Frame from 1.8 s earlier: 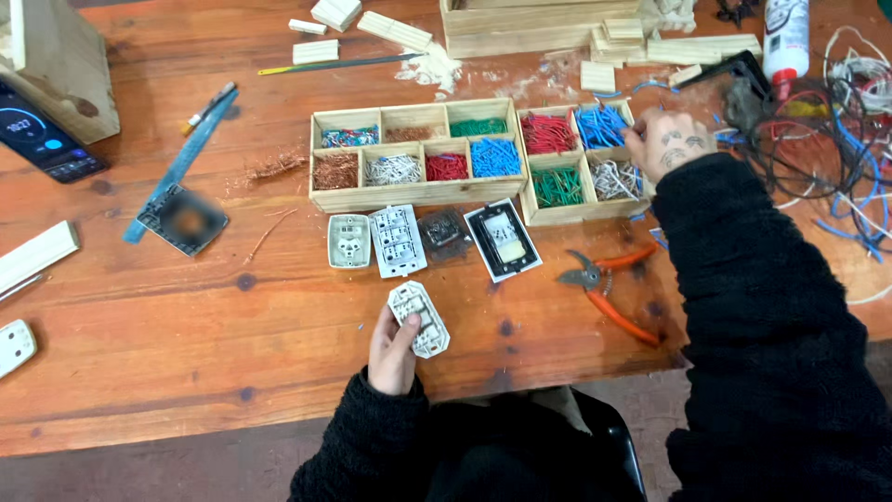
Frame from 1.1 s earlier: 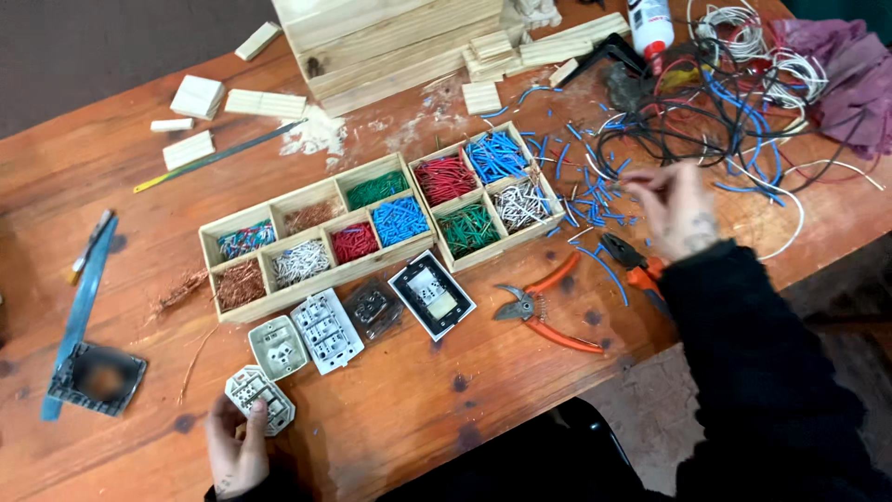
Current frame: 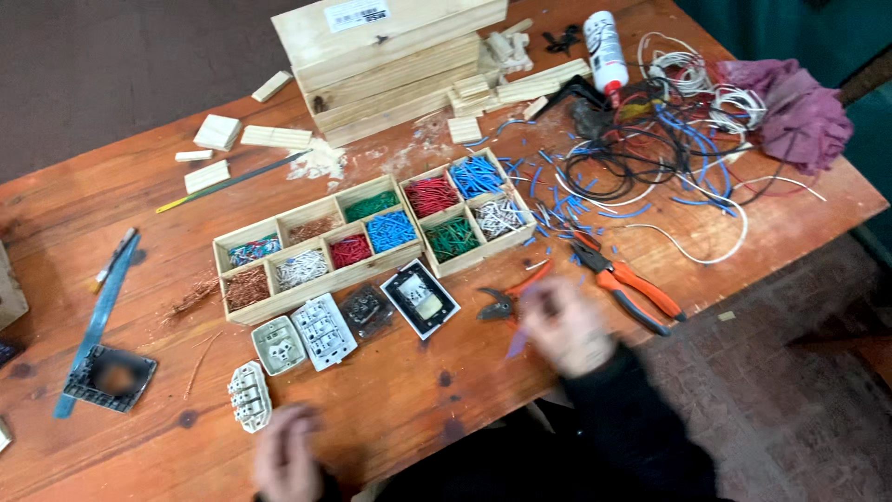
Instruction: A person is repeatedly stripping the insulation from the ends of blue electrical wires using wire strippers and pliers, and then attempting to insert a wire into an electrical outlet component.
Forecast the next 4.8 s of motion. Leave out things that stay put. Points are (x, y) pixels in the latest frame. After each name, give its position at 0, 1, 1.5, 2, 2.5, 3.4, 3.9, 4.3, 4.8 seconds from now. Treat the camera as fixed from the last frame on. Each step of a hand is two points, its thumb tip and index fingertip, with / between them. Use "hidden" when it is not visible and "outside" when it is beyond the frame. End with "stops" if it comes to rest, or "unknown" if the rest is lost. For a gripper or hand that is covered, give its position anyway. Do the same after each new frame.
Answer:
orange-handled pruning shears: (509, 303) (507, 310) (522, 334) (438, 415) (440, 414) (434, 415) stops
short blue wire: (519, 339) (384, 375) (378, 374) (398, 395) (403, 403) (400, 402) stops
left hand: (301, 425)/(303, 414) (386, 397)/(398, 385) (379, 397)/(390, 389) (396, 412)/(397, 405) (396, 411)/(403, 408) (393, 415)/(398, 406) (397, 418)/(402, 408) (394, 416)/(400, 408) (391, 416)/(396, 414)
right hand: (529, 307)/(533, 295) (530, 361)/(521, 287) (541, 367)/(531, 329) (446, 452)/(440, 394) (456, 449)/(434, 395) (435, 445)/(433, 395) (437, 453)/(437, 401) (440, 451)/(435, 400) (432, 446)/(435, 403)

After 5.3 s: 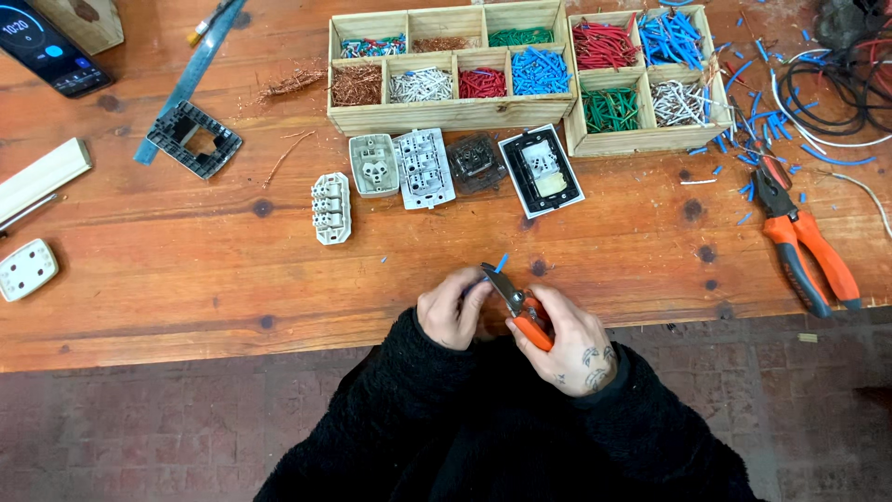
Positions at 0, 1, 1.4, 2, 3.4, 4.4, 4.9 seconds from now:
orange-handled pruning shears: (519, 304) (557, 294) (562, 244) (551, 287) (581, 289) (514, 294) (510, 298)
short blue wire: (493, 273) (477, 278) (465, 263) (466, 256) (474, 263) (489, 266) (484, 273)
left hand: (488, 282)/(487, 278) (468, 280)/(488, 277) (461, 273)/(476, 247) (455, 268)/(467, 253) (462, 275)/(482, 267) (479, 274)/(487, 289) (476, 280)/(481, 290)
right hand: (510, 328)/(523, 286) (548, 323)/(561, 276) (584, 267)/(576, 223) (565, 305)/(557, 266) (561, 316)/(549, 291) (508, 324)/(521, 274) (509, 324)/(516, 279)

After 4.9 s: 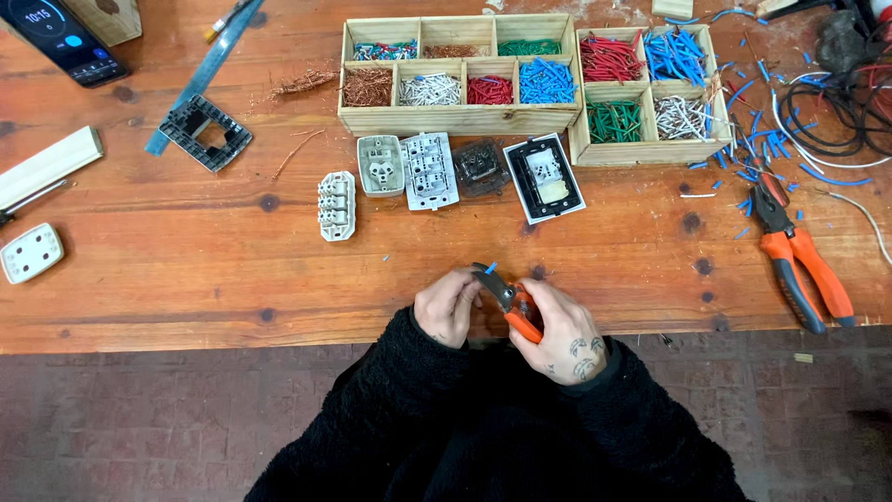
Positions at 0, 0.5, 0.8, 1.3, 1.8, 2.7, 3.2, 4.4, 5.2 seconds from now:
orange-handled pruning shears: (510, 300) (513, 302) (509, 299) (511, 304) (513, 318) (518, 315) (508, 315) (547, 256) (585, 271)
short blue wire: (486, 273) (488, 276) (486, 272) (485, 280) (478, 297) (488, 294) (475, 293) (495, 302) (470, 267)
left hand: (478, 279)/(483, 290) (479, 276)/(491, 289) (474, 279)/(478, 284) (480, 282)/(487, 288) (472, 297)/(479, 317) (478, 297)/(487, 311) (468, 296)/(484, 306) (488, 299)/(503, 318) (461, 278)/(477, 281)
right hand: (508, 326)/(518, 282) (508, 328)/(516, 282) (503, 326)/(514, 282) (506, 328)/(513, 284) (508, 337)/(511, 295) (519, 339)/(522, 293) (503, 350)/(499, 306) (511, 279)/(509, 266) (575, 302)/(585, 252)

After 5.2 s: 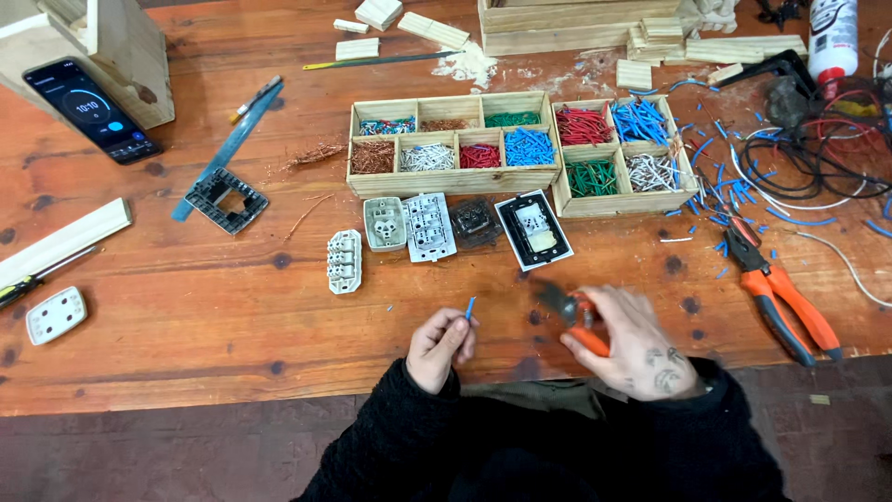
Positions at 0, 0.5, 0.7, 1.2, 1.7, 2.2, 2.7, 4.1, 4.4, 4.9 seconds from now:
orange-handled pruning shears: (576, 310) (624, 295) (630, 292) (630, 292) (630, 292) (630, 292) (630, 292) (630, 292) (630, 292) (615, 306)
short blue wire: (470, 311) (483, 316) (485, 318) (500, 329) (506, 335) (497, 358) (502, 325) (514, 345) (490, 320) (480, 312)
left hand: (461, 321)/(477, 324) (483, 324)/(483, 320) (484, 324)/(483, 321) (495, 336)/(500, 338) (505, 329)/(509, 348) (489, 360)/(505, 376) (498, 333)/(509, 327) (495, 351)/(509, 365) (483, 331)/(497, 319) (475, 321)/(487, 321)
right hand: (571, 341)/(576, 292) (618, 337)/(623, 268) (577, 330)/(568, 323) (508, 321)/(499, 322) (525, 305)/(510, 319) (612, 271)/(593, 269) (644, 286)/(646, 264) (543, 322)/(533, 324) (639, 344)/(641, 257) (632, 339)/(633, 291)

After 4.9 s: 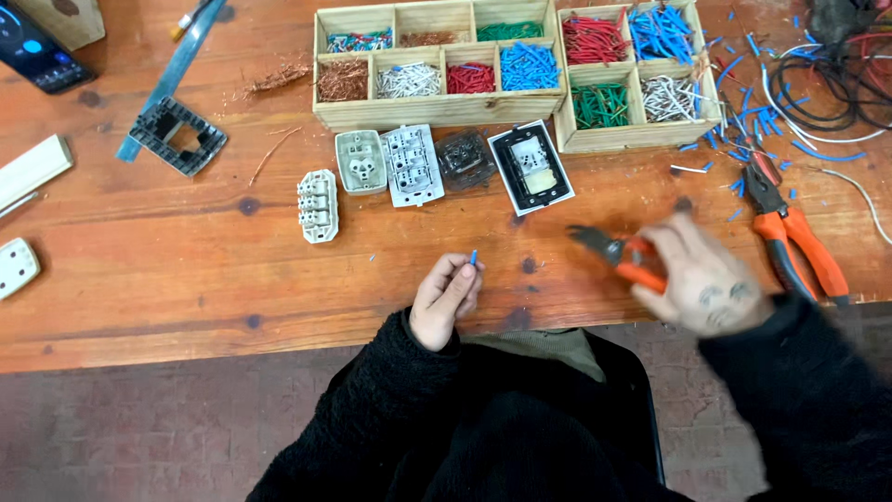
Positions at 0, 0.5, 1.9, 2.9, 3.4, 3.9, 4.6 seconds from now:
orange-handled pruning shears: (623, 254) (519, 290) (525, 298) (521, 301) (525, 310) (524, 305) (523, 303)
short blue wire: (474, 261) (486, 266) (496, 273) (492, 277) (494, 283) (492, 278) (491, 276)
left hand: (468, 271)/(481, 270) (481, 273)/(487, 271) (486, 278)/(499, 286) (479, 283)/(491, 280) (478, 291)/(494, 293) (480, 287)/(496, 289) (485, 282)/(499, 292)
right hand: (636, 287)/(642, 235) (516, 327)/(527, 273) (528, 327)/(533, 281) (523, 332)/(527, 284) (525, 342)/(524, 291) (520, 333)/(521, 291) (519, 332)/(521, 291)

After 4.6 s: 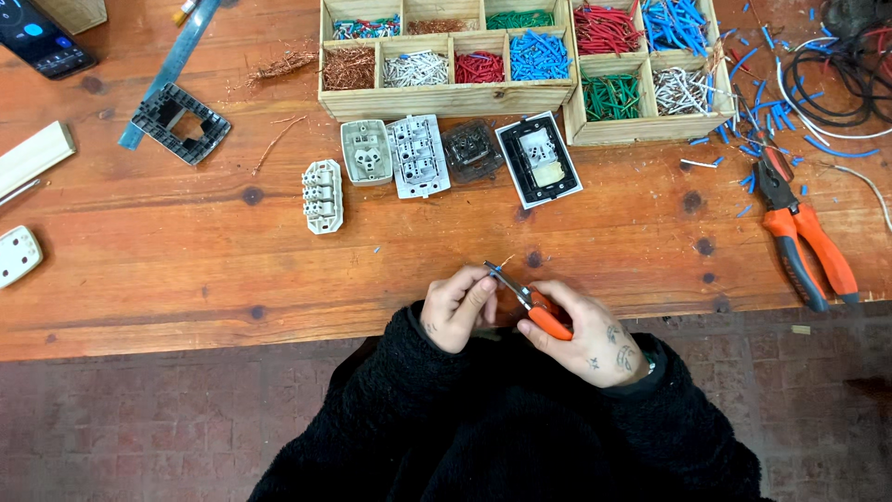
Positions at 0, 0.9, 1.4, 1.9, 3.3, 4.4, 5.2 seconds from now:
orange-handled pruning shears: (527, 300) (519, 295) (704, 250) (654, 236) (648, 226) stops
short blue wire: (495, 272) (487, 271) (476, 287) (485, 281) (512, 298) (517, 336) (523, 335)
left hand: (489, 278)/(503, 288) (475, 269)/(498, 290) (471, 291)/(487, 314) (490, 286)/(498, 275) (506, 312)/(514, 291) (510, 327)/(529, 345) (519, 328)/(539, 340)
right hand: (523, 329)/(524, 287) (509, 330)/(515, 282) (673, 285)/(657, 246) (633, 266)/(676, 219) (533, 284)/(524, 285) (557, 287)/(547, 290) (550, 296)/(535, 301)

